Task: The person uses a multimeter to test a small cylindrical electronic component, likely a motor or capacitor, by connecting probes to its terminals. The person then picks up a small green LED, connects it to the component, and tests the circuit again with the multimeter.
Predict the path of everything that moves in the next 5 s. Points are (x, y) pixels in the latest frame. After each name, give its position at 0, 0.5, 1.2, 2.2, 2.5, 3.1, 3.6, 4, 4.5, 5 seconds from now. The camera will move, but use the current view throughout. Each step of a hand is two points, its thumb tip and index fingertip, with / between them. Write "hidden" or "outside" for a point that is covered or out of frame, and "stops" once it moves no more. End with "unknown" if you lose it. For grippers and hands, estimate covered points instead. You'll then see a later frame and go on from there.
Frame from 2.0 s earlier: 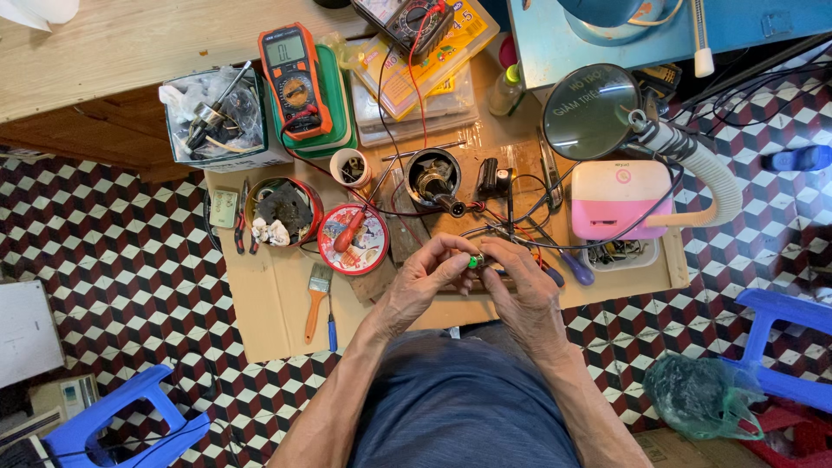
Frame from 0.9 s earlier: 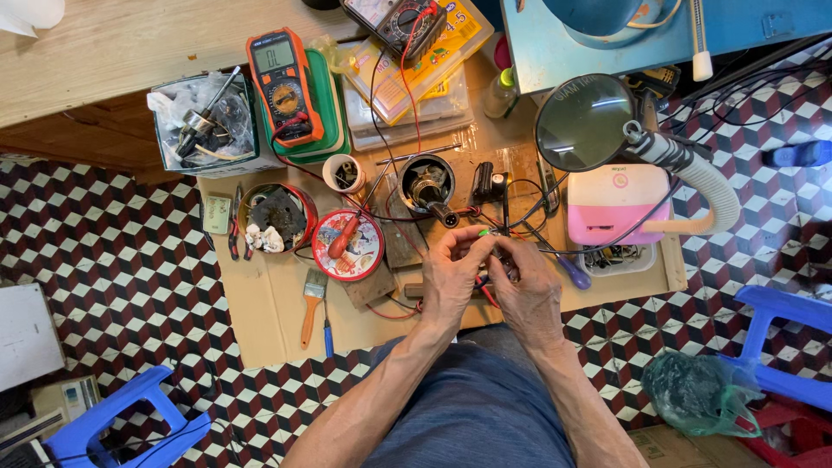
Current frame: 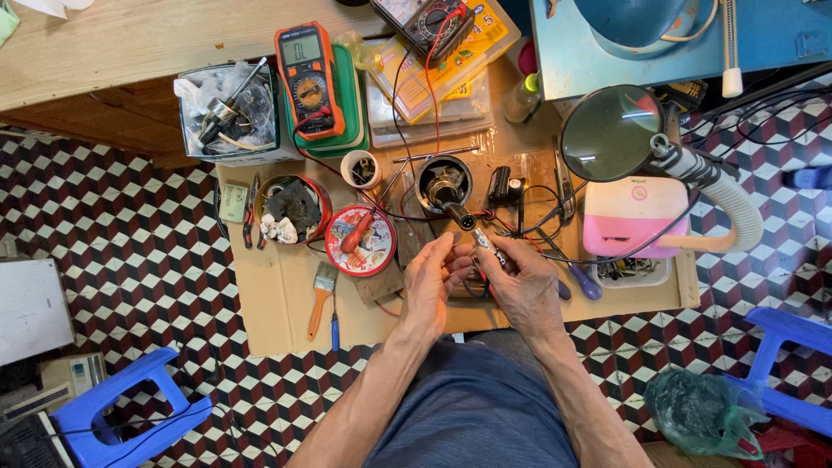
metal plug with green tip: (489, 246) (479, 241) (476, 235) (481, 243) (480, 242) (494, 258) (465, 259) hidden hidden hidden
black cylindrical socket connector: (462, 218) (463, 221) (465, 218) (468, 222) (467, 223) (476, 220) (481, 225) (477, 222) (481, 226) (487, 227)
left hand: (445, 237)/(455, 238) (448, 214)/(465, 219) (452, 211)/(468, 217) (453, 213)/(467, 219) (452, 214)/(466, 220) (472, 233)/(465, 210) (480, 230)/(472, 211) (479, 228)/(469, 212) (484, 228)/(474, 210) (473, 284)/(467, 270)
right hand: (483, 254)/(486, 240) (479, 251)/(479, 234) (481, 245)/(477, 236) (485, 257)/(480, 238) (484, 256)/(480, 239) (493, 264)/(491, 260) (464, 263)/(457, 264) (509, 257)/(501, 260) (531, 239)/(534, 237) (542, 257)/(546, 254)

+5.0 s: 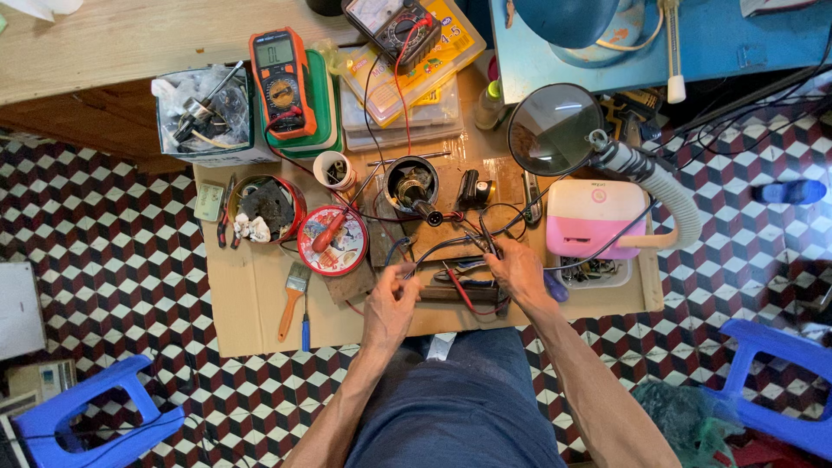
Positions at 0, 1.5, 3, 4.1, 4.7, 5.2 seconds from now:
red multimeter probe: (459, 287) (436, 299) (389, 262) stops
black multimeter probe: (487, 238) (476, 267) (470, 210) stops
left hand: (414, 281)/(411, 269) (425, 291)/(432, 257) (403, 248)/(407, 236) stops
right hand: (488, 259)/(494, 257) (448, 278)/(442, 277) (441, 217)/(441, 217) stops

